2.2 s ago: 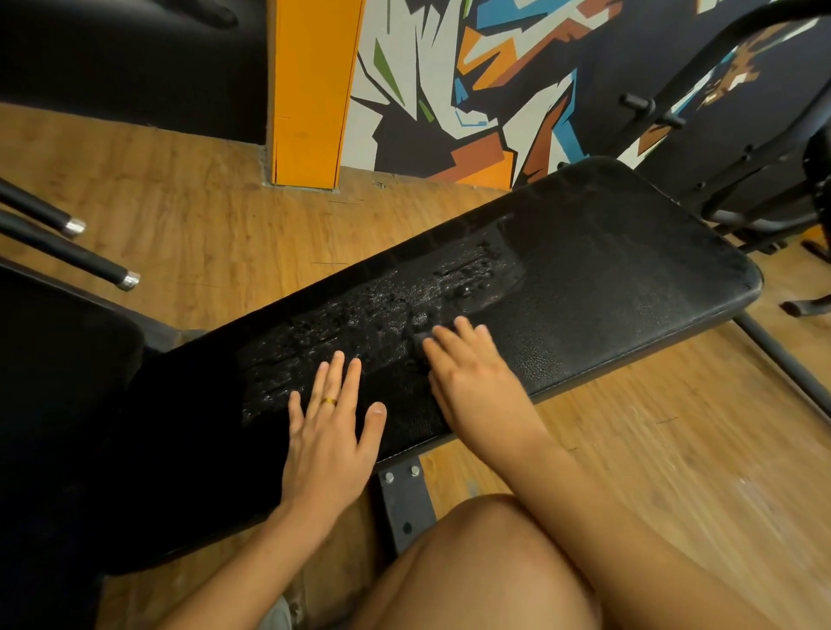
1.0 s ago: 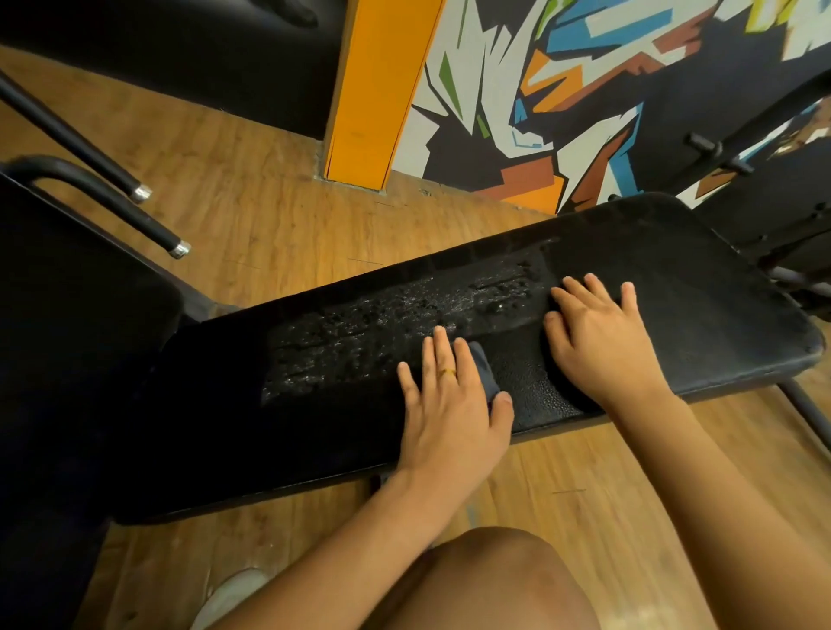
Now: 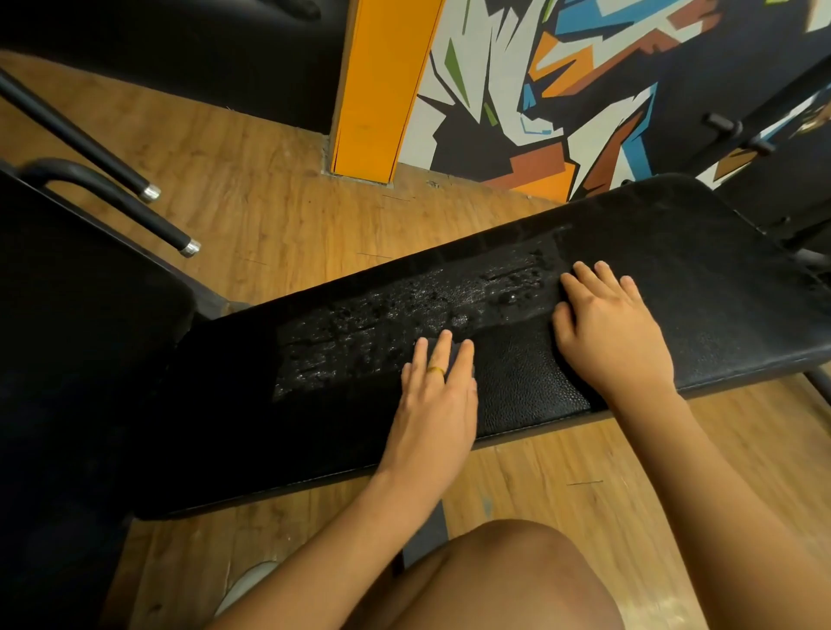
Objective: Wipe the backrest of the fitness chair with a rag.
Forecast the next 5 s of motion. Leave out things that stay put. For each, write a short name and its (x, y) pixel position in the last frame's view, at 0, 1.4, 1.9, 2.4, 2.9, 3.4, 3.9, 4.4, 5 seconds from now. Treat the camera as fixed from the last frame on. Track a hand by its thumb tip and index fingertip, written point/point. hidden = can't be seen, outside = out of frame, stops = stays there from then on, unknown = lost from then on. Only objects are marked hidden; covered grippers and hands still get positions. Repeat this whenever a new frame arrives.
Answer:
grey and purple rag: hidden (373, 383) (339, 394) (283, 401) (272, 389) (259, 397) (269, 339) (269, 376) (278, 310)
left hand: (470, 379)/(462, 338) (380, 387)/(374, 354) (344, 407)/(341, 372) (288, 415)/(289, 381) (276, 397)/(276, 366) (264, 405)/(266, 373) (275, 344)/(277, 319) (274, 379)/(279, 347) (288, 312)/(293, 289)
right hand: (564, 304)/(570, 285) (556, 303)/(568, 283) (547, 303)/(564, 281) (472, 343)/(494, 305) stops

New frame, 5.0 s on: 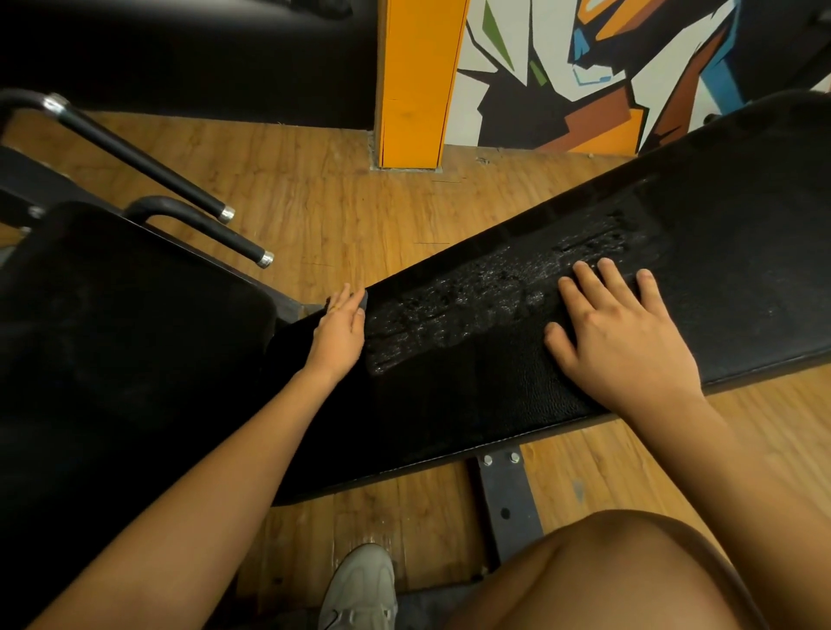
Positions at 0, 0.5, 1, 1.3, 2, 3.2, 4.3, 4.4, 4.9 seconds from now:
grey and purple rag: (349, 308) (355, 393) (355, 376) (357, 393) (361, 336) (361, 416) (356, 348) (350, 369) (350, 384)
left hand: (359, 308)/(360, 286) (360, 403)/(357, 365) (360, 386)/(355, 349) (363, 401)/(362, 365) (365, 346)/(365, 317) (368, 422)/(365, 386) (360, 362)/(364, 328) (355, 381)/(360, 345) (358, 396)/(357, 363)

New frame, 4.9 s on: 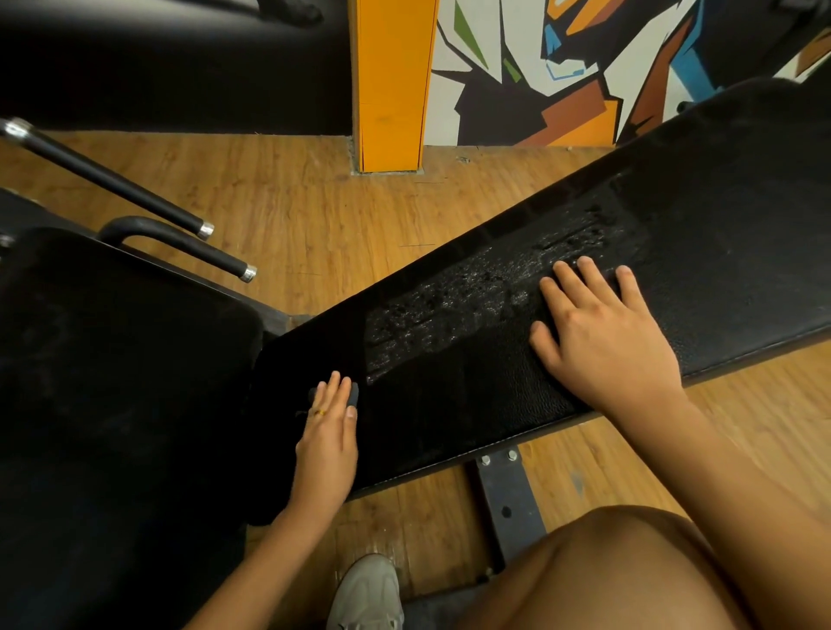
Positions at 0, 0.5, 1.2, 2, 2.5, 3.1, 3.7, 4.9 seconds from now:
grey and purple rag: (340, 396) (351, 379) (458, 374) (427, 369) (468, 350) (510, 325) (598, 280) (642, 254)
left hand: (350, 408)/(346, 375) (358, 384)/(348, 360) (441, 371)/(438, 333) (386, 394)/(370, 358) (386, 394)/(371, 359) (387, 399)/(371, 360) (388, 397)/(372, 360) (381, 364)/(351, 341)
right hand: (538, 321)/(554, 281) (535, 322)/(551, 281) (537, 323)/(552, 284) (441, 391)/(431, 353) (483, 360)/(459, 326) (517, 343)/(511, 307) (621, 295)/(602, 257) (664, 271)/(645, 229)

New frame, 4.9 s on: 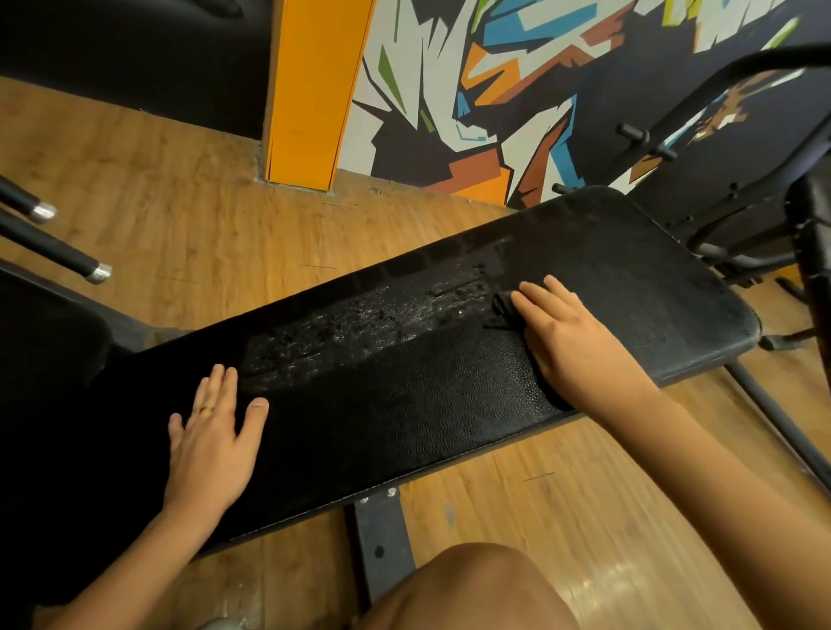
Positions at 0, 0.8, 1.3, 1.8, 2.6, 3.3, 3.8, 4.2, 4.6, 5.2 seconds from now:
grey and purple rag: (514, 312) (509, 300) (487, 256) (507, 310) (486, 300) (464, 264) (490, 334) (462, 278) (475, 315) (459, 293)
right hand: (530, 329)/(518, 291) (530, 322)/(520, 287) (501, 268)/(493, 246) (518, 330)/(513, 298) (493, 321)/(487, 291) (470, 273)/(469, 258) (504, 354)/(496, 321) (470, 285)/(466, 264) (487, 333)/(480, 305) (471, 303)/(464, 284)

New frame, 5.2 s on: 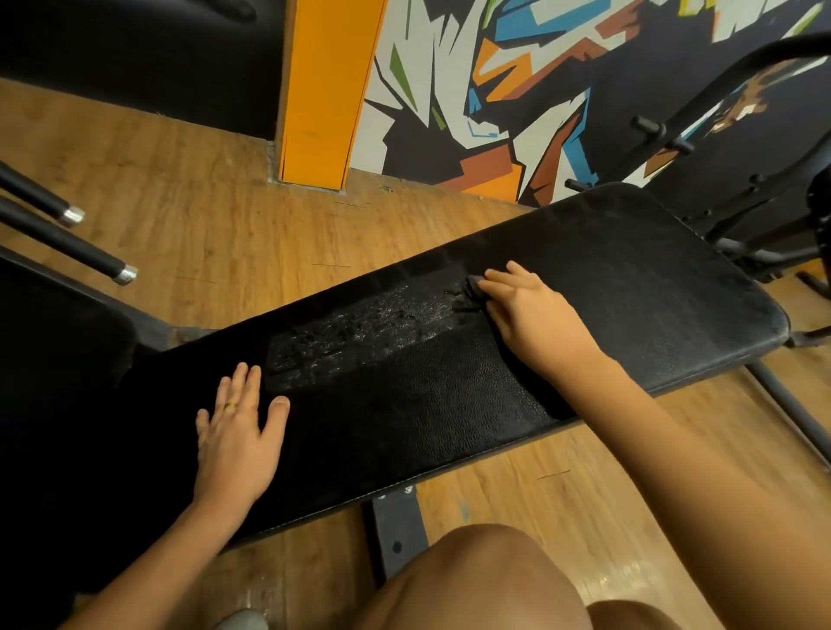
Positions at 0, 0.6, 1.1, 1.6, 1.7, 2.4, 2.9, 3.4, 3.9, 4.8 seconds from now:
grey and purple rag: (479, 292) (500, 346) (496, 349) (454, 271) (457, 279) (442, 254) (465, 330) (419, 360) (396, 370) (425, 383)
left hand: (280, 396)/(250, 366) (277, 395)/(250, 365) (278, 395)/(252, 366) (278, 396)/(253, 365) (277, 395)/(253, 365) (277, 396)/(252, 365) (277, 394)/(253, 364) (277, 394)/(252, 364) (276, 394)/(251, 363) (373, 379)/(352, 340)
right hand: (492, 302)/(484, 283) (518, 366)/(506, 329) (513, 373)/(503, 333) (463, 281)/(461, 257) (467, 285)/(464, 262) (457, 260)/(451, 261) (480, 346)/(472, 319) (437, 391)/(422, 352) (424, 394)/(397, 353) (476, 350)/(471, 313)

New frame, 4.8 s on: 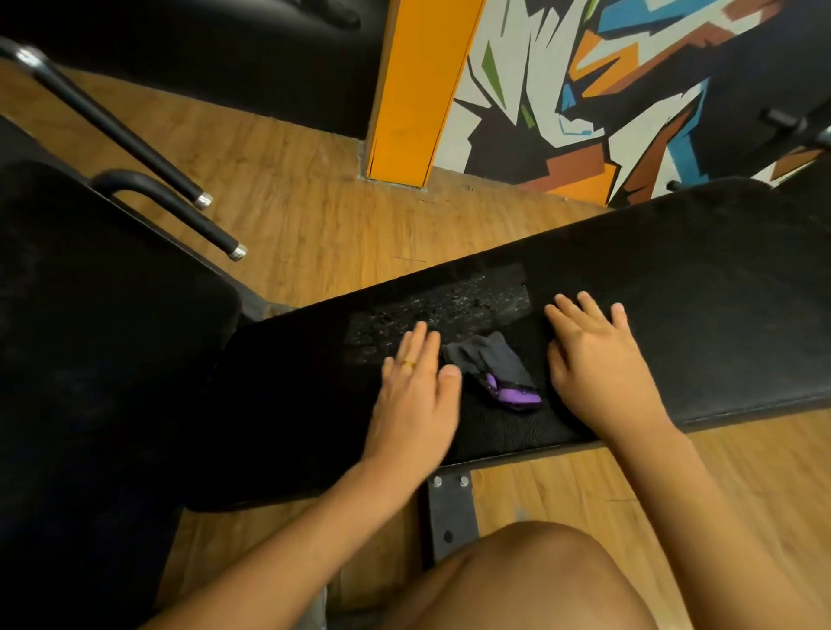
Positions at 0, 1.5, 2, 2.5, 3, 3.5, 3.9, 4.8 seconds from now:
grey and purple rag: (495, 370) (426, 370) (364, 374) (344, 326) (339, 340) (338, 360) (340, 339) (351, 298)
left hand: (444, 359)/(427, 321) (426, 379)/(422, 343) (376, 386)/(364, 350) (349, 327)/(345, 304) (342, 343)/(339, 316) (345, 376)/(341, 334) (349, 339)/(351, 312) (356, 298)/(355, 280)

